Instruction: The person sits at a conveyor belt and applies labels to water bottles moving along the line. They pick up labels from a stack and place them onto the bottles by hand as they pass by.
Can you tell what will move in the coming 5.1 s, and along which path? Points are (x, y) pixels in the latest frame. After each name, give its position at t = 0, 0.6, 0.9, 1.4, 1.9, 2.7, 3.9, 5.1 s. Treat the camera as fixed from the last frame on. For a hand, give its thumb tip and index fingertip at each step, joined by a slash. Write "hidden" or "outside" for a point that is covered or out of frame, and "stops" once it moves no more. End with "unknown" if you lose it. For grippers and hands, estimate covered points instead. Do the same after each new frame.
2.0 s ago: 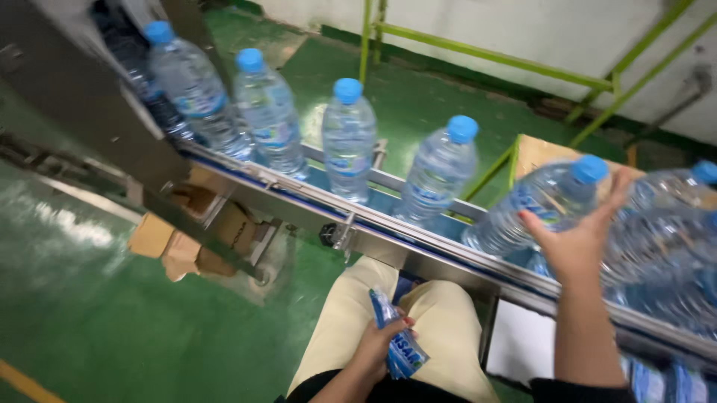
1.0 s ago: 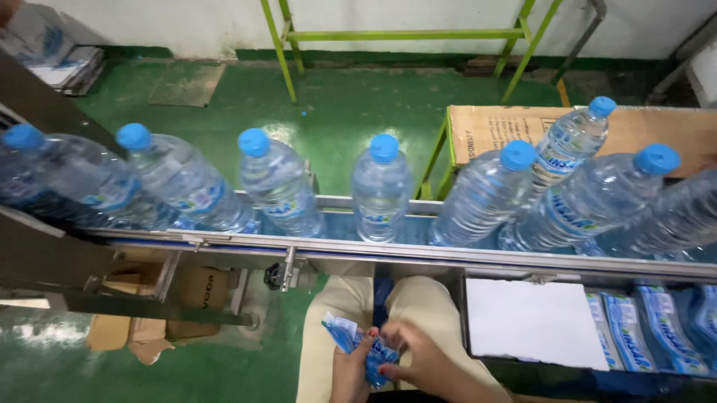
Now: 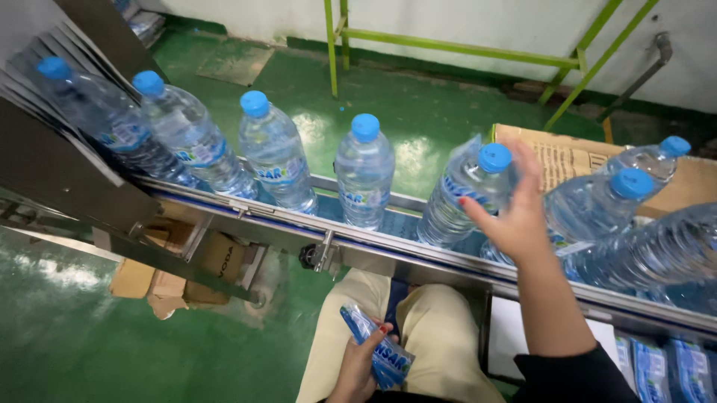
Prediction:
blue sleeve label: (465, 185) (421, 201) (434, 181) stops
blue sleeve label: hidden hidden hidden (551, 285) (575, 197) (357, 163) stops
blue sleeve label: hidden hidden hidden hidden hidden hidden (684, 171) (539, 209)
left hand: (385, 329)/(379, 323) (385, 335)/(381, 324) (384, 333)/(379, 333) (375, 336)/(369, 334) (372, 337)/(368, 333) (385, 335)/(376, 334) (378, 334)/(373, 323) (388, 328)/(388, 321)
right hand: (467, 199)/(509, 145) (410, 232)/(475, 175) (390, 353)/(394, 328) (559, 315)/(544, 312) (509, 205)/(578, 167) (388, 361)/(413, 314) (660, 190)/(658, 203) (396, 332)/(393, 314)

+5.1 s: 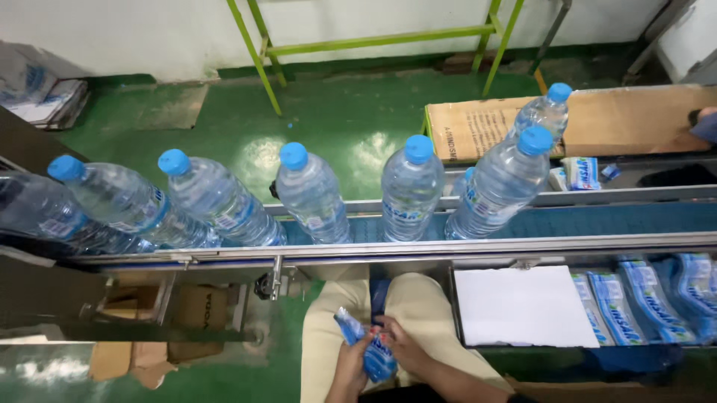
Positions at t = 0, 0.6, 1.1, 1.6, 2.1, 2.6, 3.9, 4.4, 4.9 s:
left hand: (374, 333)/(373, 326) (370, 336)/(371, 333) (367, 337)/(370, 335) (358, 336)/(362, 334) (360, 335)/(370, 327) (363, 333)/(373, 329) (365, 339)/(365, 326) (360, 339)/(362, 336) (361, 337)/(366, 334)
right hand: (380, 335)/(375, 318) (364, 353)/(368, 342) (363, 358)/(363, 343) (376, 352)/(371, 337) (375, 347)/(372, 340) (381, 340)/(381, 338) (375, 344)/(376, 343) stops

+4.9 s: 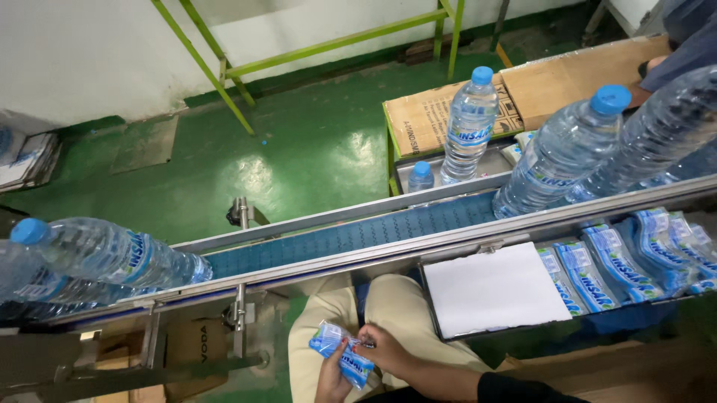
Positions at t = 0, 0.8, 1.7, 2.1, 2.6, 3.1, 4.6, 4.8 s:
stack of blue labels: (342, 355) (348, 351) (351, 350) (351, 350) (353, 348) (357, 346) stops
blue sleeve label: hidden hidden hidden hidden (551, 144) (351, 215) (240, 260) (240, 260)
left hand: (347, 340)/(352, 336) (352, 336)/(352, 333) (356, 338)/(356, 333) (353, 337)/(358, 333) (353, 333)/(354, 328) (357, 331)/(357, 326) stops
right hand: (353, 347)/(358, 341) (358, 343)/(364, 344) (359, 345)/(366, 344) (365, 341)/(371, 343) (632, 130)/(624, 152) (436, 174)/(489, 108) (367, 345)/(373, 339) (375, 334)/(372, 330)

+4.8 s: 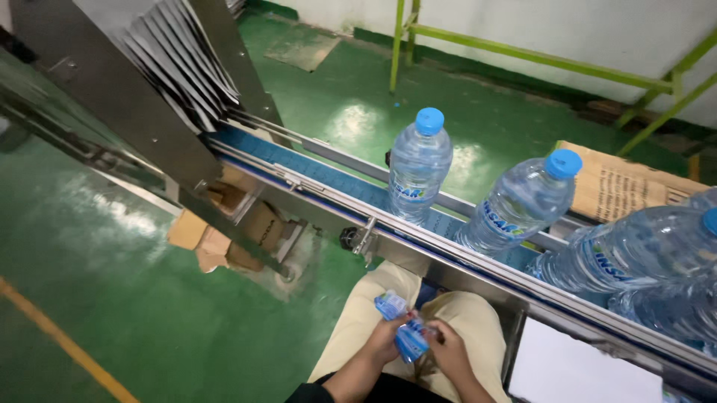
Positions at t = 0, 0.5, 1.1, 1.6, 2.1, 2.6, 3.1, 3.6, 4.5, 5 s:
blue sleeve label: hidden (424, 323) outside (705, 249) (643, 177) (547, 180) (490, 197) (335, 153) stops
blue sleeve label: hidden hidden hidden hidden hidden hidden hidden hidden outside (552, 209)
left hand: (413, 315)/(414, 311) (403, 315)/(407, 311) (400, 311)/(401, 307) (403, 312)/(404, 307) (406, 313)/(408, 310) (407, 312)/(410, 309) (409, 311)/(412, 309) (408, 318)/(408, 315) (404, 313)/(402, 308) (397, 311)/(397, 307)
right hand: (425, 332)/(423, 327) (439, 326)/(440, 331) outside (694, 250)/(709, 237) (705, 205)/(701, 215) (569, 190)/(588, 201) (482, 205)/(567, 154) (461, 248)/(542, 204) outside (562, 222)/(664, 164)

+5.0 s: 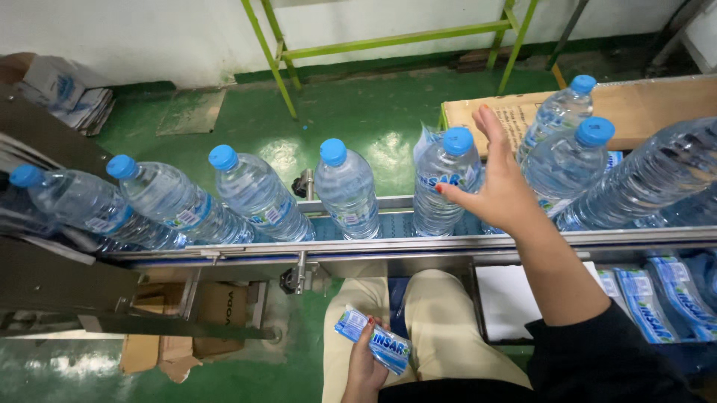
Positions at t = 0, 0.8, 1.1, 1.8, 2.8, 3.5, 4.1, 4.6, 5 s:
stack of blue labels: (374, 339) (382, 338) (382, 335) (401, 341) (384, 345) (383, 339) (397, 334) (386, 342) (383, 341)
blue sleeve label: (444, 174) (316, 247) (309, 259) (194, 223) stops
blue sleeve label: hidden hidden hidden hidden (448, 178) (365, 217) stops
blue sleeve label: hidden hidden hidden hidden hidden hidden (422, 346) (605, 197) (491, 158)
left hand: (372, 322)/(370, 319) (381, 322)/(378, 317) (379, 322)/(377, 312) (408, 322)/(401, 327) (384, 324)/(382, 324) (390, 324)/(388, 320) (410, 326)/(411, 319) (388, 323)/(387, 317) (384, 324)/(383, 317)
right hand: (442, 188)/(485, 110) (394, 207)/(436, 141) (376, 209)/(409, 145) (421, 340)/(420, 326) (434, 183)/(473, 114) (430, 236)/(477, 194) (432, 332)/(429, 327) (629, 205)/(629, 215) (492, 172)/(536, 116)

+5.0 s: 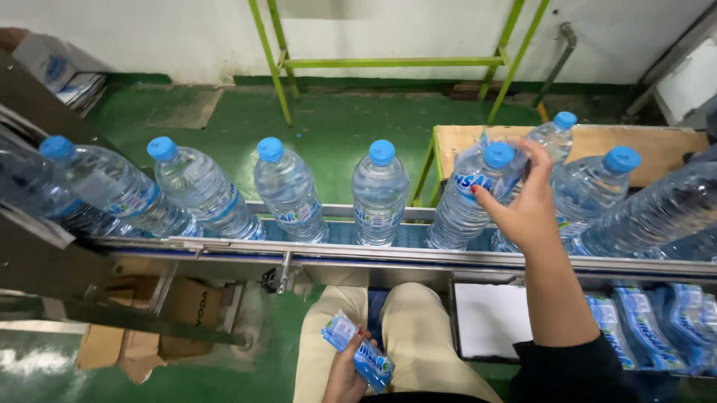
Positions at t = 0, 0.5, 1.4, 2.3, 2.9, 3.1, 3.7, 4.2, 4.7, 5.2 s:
stack of blue labels: (358, 351) (363, 353) (365, 348) (366, 349) (374, 355) (375, 358) (372, 355) (367, 351) (370, 347) (365, 358)
blue sleeve label: (478, 177) (414, 209) (173, 213) stops
blue sleeve label: hidden hidden hidden (391, 358) (543, 164) (442, 163) (385, 207) (367, 220) (336, 214) (336, 214)
left hand: (361, 334)/(360, 327) (366, 335)/(365, 330) (377, 338)/(372, 332) (377, 341)/(378, 336) (379, 339)/(376, 331) (381, 341)/(376, 332) (374, 336)/(372, 331) (369, 342)/(378, 334) (380, 334)/(375, 334) (366, 337)/(369, 338)
right hand: (478, 191)/(522, 143) (426, 217)/(484, 167) (396, 341)/(387, 340) (406, 336)/(405, 336) (574, 198)/(588, 185) (494, 178)/(496, 165) (417, 200)/(457, 153) (384, 218)/(438, 163) (383, 351)/(384, 344) (518, 277)/(514, 273)

